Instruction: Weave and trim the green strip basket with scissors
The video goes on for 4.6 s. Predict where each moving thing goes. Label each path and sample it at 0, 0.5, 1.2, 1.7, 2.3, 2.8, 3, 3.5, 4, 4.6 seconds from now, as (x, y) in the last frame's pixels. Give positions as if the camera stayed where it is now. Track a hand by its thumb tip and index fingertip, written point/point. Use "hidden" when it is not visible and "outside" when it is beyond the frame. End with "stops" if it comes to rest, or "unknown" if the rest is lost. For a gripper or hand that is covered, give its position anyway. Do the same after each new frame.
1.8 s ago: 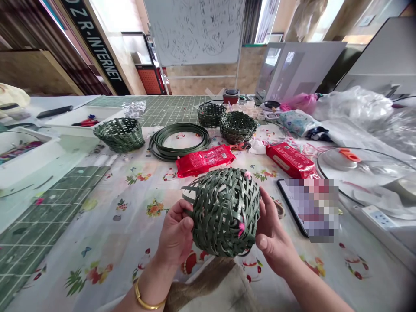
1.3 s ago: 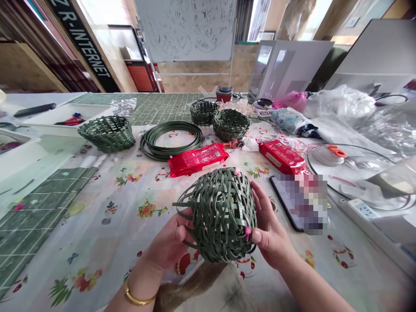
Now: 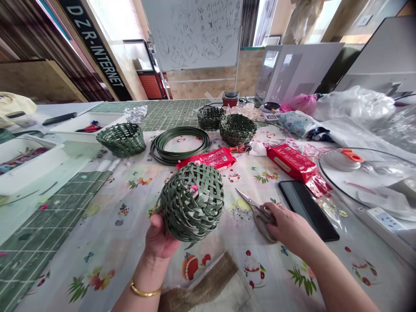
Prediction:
unfinished green woven basket with loose strip ends: (192, 202) (190, 199) (194, 202) (197, 204) (198, 205) (198, 206) (201, 208) stops
metal scissors: (257, 211) (252, 224) (250, 222) (256, 233) (251, 223) (251, 223) (251, 223) (257, 236) (251, 227) (252, 239)
left hand: (159, 212)/(169, 197) (179, 223)/(172, 204) (190, 231)/(182, 211) (191, 228)/(191, 208) (186, 224)/(184, 203) (189, 229)/(188, 208) (193, 232)/(195, 213) (191, 236)/(192, 213) (192, 233)/(195, 212) (186, 233)/(189, 207)
right hand: (269, 223)/(261, 209) (251, 252)/(254, 212) (254, 230)/(247, 211) (266, 249)/(241, 236) (247, 240)/(246, 211) (248, 240)/(246, 210) (249, 238)/(246, 210) (267, 254)/(242, 240) (249, 240)/(244, 214) (264, 255)/(237, 243)

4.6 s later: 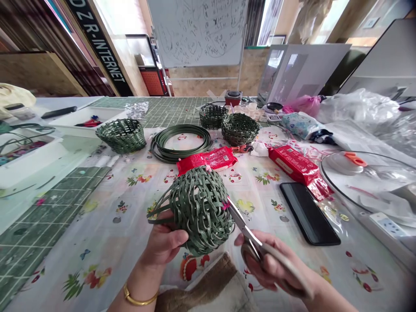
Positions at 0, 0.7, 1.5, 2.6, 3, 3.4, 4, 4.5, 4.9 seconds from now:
unfinished green woven basket with loose strip ends: (200, 211) (201, 211) (202, 213) (206, 217) (220, 233) (222, 242) (217, 238) (217, 222) (214, 218)
metal scissors: (255, 243) (256, 245) (255, 240) (259, 212) (263, 208) stops
left hand: (185, 234)/(189, 207) (189, 238)/(193, 213) (192, 244)/(196, 219) (194, 252)/(202, 228) (212, 273)/(225, 253) (210, 286)/(226, 269) (207, 276)/(222, 254) (213, 256)/(225, 235) (211, 251)/(220, 230)
right hand: (266, 259)/(238, 246) (247, 258)/(239, 234) (248, 258)/(242, 227) (263, 217)/(260, 210) (252, 266)/(257, 263) (250, 258)/(264, 282) (253, 250)/(250, 255) (258, 229)/(253, 232) (256, 235)/(251, 233)

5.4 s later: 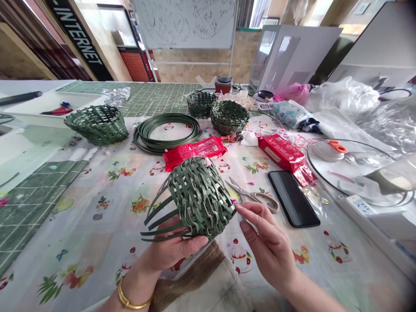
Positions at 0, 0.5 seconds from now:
right hand: (246, 223)/(236, 207) (251, 221)/(246, 209)

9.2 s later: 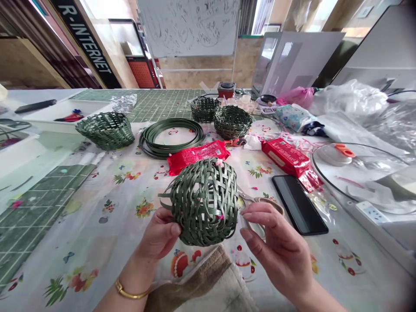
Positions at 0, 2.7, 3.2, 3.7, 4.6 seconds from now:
unfinished green woven basket with loose strip ends: (204, 202) (221, 207) (196, 185) (193, 183) (196, 185)
metal scissors: (259, 203) hidden (255, 222) (252, 225) (243, 233)
left hand: (180, 229)/(181, 214) (196, 245)/(199, 197) (185, 223)/(177, 186) (185, 223)/(168, 184) (191, 227)/(168, 186)

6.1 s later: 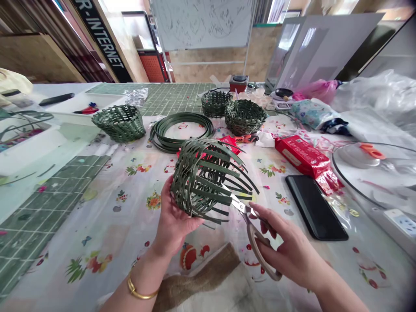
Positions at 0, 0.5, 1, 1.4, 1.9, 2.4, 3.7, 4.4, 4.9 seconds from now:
unfinished green woven basket with loose strip ends: (202, 178) (217, 189) (219, 191) (219, 190) (212, 184) (213, 184) (217, 187) stops
metal scissors: (252, 224) (246, 236) (242, 223) (247, 226) (246, 228) (246, 230) (243, 230) (241, 229) (250, 229)
left hand: (204, 216)/(174, 178) (212, 229)/(184, 185) (213, 230)/(191, 184) (214, 227)/(190, 183) (210, 214)/(186, 178) (212, 217)/(189, 178) (213, 219)/(192, 179) stops
right hand: (260, 236)/(248, 207) (249, 239)/(235, 215) (250, 242)/(236, 216) (248, 235)/(236, 214) (249, 232)/(242, 211) (249, 232)/(241, 212) (245, 229)/(238, 210) (246, 229)/(239, 215) (251, 228)/(246, 216)

